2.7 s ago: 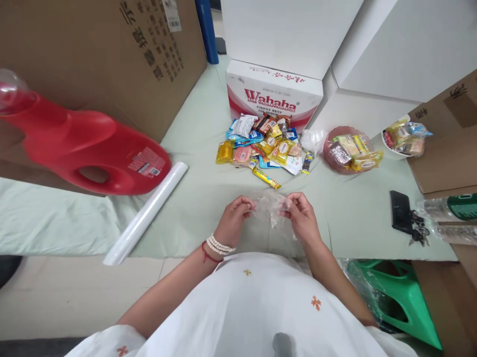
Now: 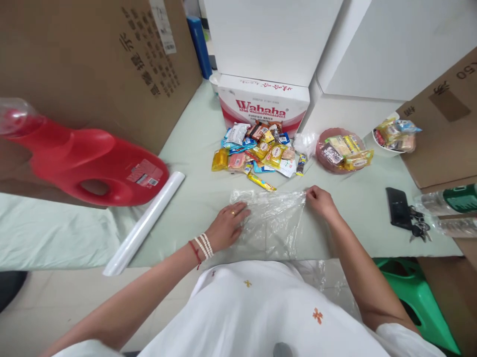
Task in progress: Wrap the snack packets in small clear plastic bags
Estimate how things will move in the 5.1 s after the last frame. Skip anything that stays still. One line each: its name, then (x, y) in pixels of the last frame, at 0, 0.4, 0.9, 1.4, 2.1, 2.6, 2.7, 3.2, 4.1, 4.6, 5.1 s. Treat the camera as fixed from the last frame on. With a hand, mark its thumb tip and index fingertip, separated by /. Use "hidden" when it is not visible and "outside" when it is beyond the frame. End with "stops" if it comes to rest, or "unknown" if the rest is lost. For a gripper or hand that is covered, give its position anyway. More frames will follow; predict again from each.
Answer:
clear plastic bag: (273, 220) (265, 226) (248, 217) (263, 214) (254, 220) (254, 220) (254, 220) (254, 220) (264, 203) (262, 203) (254, 210)
white snack packet: (238, 133) (238, 133) (238, 133) (238, 133) (238, 133) (243, 133) (257, 137) (257, 215) (261, 214) (261, 214) (257, 211)
left hand: (240, 226)/(252, 213) (236, 235)/(252, 217) (227, 219)/(237, 211) (244, 215)/(248, 199) (245, 216)/(248, 199) (245, 216)/(248, 198) (245, 216)/(247, 197) (231, 220)/(237, 199) (234, 200)/(232, 196) (236, 199)/(236, 184) (227, 203)/(232, 207)
right hand: (305, 192)/(307, 195) (270, 197)/(267, 198) (269, 190)/(264, 188) (278, 182)/(270, 181) (266, 148)/(259, 135) (248, 136)/(241, 126) (259, 152)/(252, 131) (265, 228)/(257, 208) (291, 195)/(290, 196) (264, 183)/(262, 183) (263, 222)/(254, 216)

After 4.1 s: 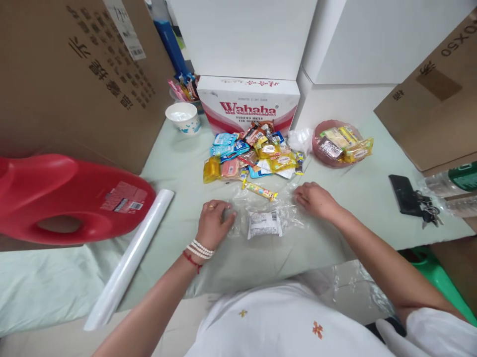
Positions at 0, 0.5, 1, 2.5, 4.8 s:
clear plastic bag: (267, 211) (264, 211) (257, 221) (276, 224) hidden
white snack packet: (265, 223) (265, 223) (260, 220) (274, 222) hidden
white paper bowl: (183, 117) (183, 117) (183, 117) (183, 117) (192, 140)
bunch of folded plastic bags: (181, 114) (181, 114) (181, 114) (181, 114) (201, 145)
left hand: (233, 212)/(230, 207) (235, 210)/(232, 193) (225, 217)/(231, 221) (258, 233)/(267, 219) (200, 162)/(202, 162)
right hand: (294, 197)/(292, 197) (263, 188)/(260, 188) (268, 232)/(258, 226) (297, 220)/(297, 221) unknown

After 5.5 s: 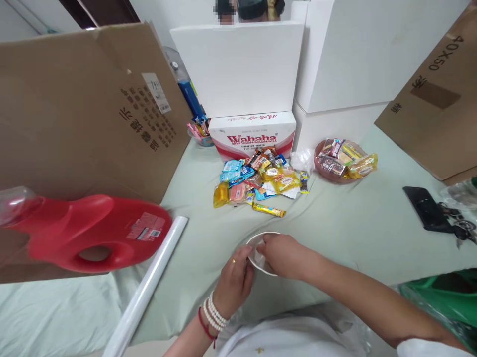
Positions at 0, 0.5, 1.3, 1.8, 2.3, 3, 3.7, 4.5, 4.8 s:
white paper bowl: (264, 253) (270, 241) (411, 125) hidden hidden hidden hidden hidden hidden
bunch of folded plastic bags: (260, 253) (295, 156) stops
clear bowl of snack packets: (200, 131) (200, 131) (200, 131) (200, 131) (197, 131) (195, 177) stops
clear plastic bag: hidden hidden hidden hidden hidden hidden (306, 244) (290, 255) (295, 262)
left hand: (246, 264)/(253, 249) (254, 262)/(265, 258) (244, 246)/(245, 235) (201, 170)/(203, 169) (209, 147)/(204, 139) (223, 222)/(225, 216) (294, 257)/(295, 246) (289, 261)/(286, 260) (279, 265)/(273, 265)
right hand: (268, 261)/(264, 259) (300, 146)/(309, 140) (412, 139)/(430, 133) (346, 236)/(344, 230) unknown

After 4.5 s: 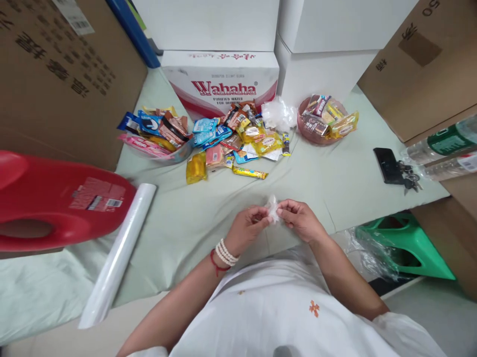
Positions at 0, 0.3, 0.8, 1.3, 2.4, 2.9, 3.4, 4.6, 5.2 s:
clear plastic bag: (273, 210) (277, 216) (263, 205) (257, 209) (262, 210) (256, 209) (257, 219) (271, 208) (270, 211)
left hand: (272, 215)/(268, 216) (262, 219)/(256, 221) (268, 223)/(255, 227) (264, 230)/(249, 234) (246, 217)/(253, 216) (253, 207)/(249, 201) (244, 202)/(238, 200) (241, 204)/(227, 200) (247, 212)/(248, 200)
right hand: (277, 209)/(278, 210) (294, 208)/(295, 210) (267, 209)/(269, 212) (260, 212)/(263, 217) (289, 211)/(291, 217) (251, 193)/(254, 200) (284, 179)/(284, 185) (303, 179)/(302, 183) (297, 180)/(296, 186)

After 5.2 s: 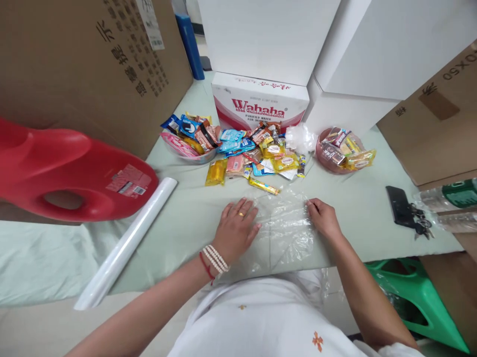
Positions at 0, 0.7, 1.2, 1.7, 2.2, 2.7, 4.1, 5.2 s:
clear plastic bag: (282, 230) (279, 229) (279, 229) (279, 229) (282, 219) (278, 212) (286, 218) (374, 145)
yellow snack packet: (285, 162) (292, 181) (276, 224) (272, 221) (280, 222) (283, 220) (278, 216) (373, 146)
left hand: (257, 226)/(259, 214) (254, 232)/(256, 211) (248, 233)/(253, 212) (246, 261)/(260, 241) (241, 226)/(243, 227) (257, 233)/(272, 223) (281, 234)/(285, 219) (224, 239)/(230, 237)
right hand: (308, 203)/(306, 209) (299, 182)/(290, 174) (278, 234)/(271, 218) (282, 230)/(270, 220) (307, 222)/(301, 223) (278, 195)/(276, 182) (302, 220)/(301, 209) (387, 146)/(376, 146)

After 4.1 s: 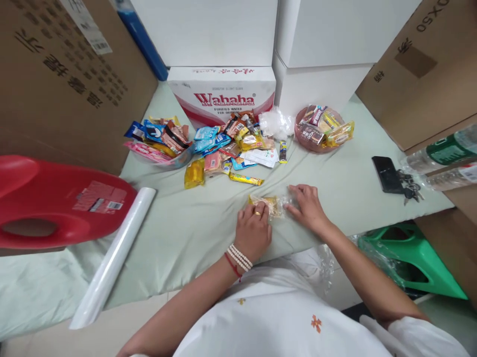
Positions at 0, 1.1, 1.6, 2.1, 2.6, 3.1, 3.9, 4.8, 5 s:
clear plastic bag: (270, 206) (348, 116) (340, 117) (333, 117) stops
yellow snack packet: (265, 206) (349, 117) (341, 117) (333, 117) stops
clear plastic bag: hidden hidden hidden hidden (266, 200) (268, 210) (253, 215) (257, 211) (256, 211)
left hand: (267, 223)/(270, 208) (210, 239)/(217, 235) (213, 240)/(221, 235) (213, 243)/(220, 238) (256, 214)/(265, 214) (261, 212)/(266, 222) (252, 212)/(251, 222) (232, 219)/(225, 219) (254, 222)/(250, 221)
right hand: (288, 206)/(286, 195) (360, 114)/(351, 117) (319, 112)/(319, 110) (289, 139)/(291, 137) (282, 202)/(283, 201) (280, 217)/(279, 218) (258, 221)/(256, 219) (272, 199)/(276, 203) (265, 198)/(270, 203)

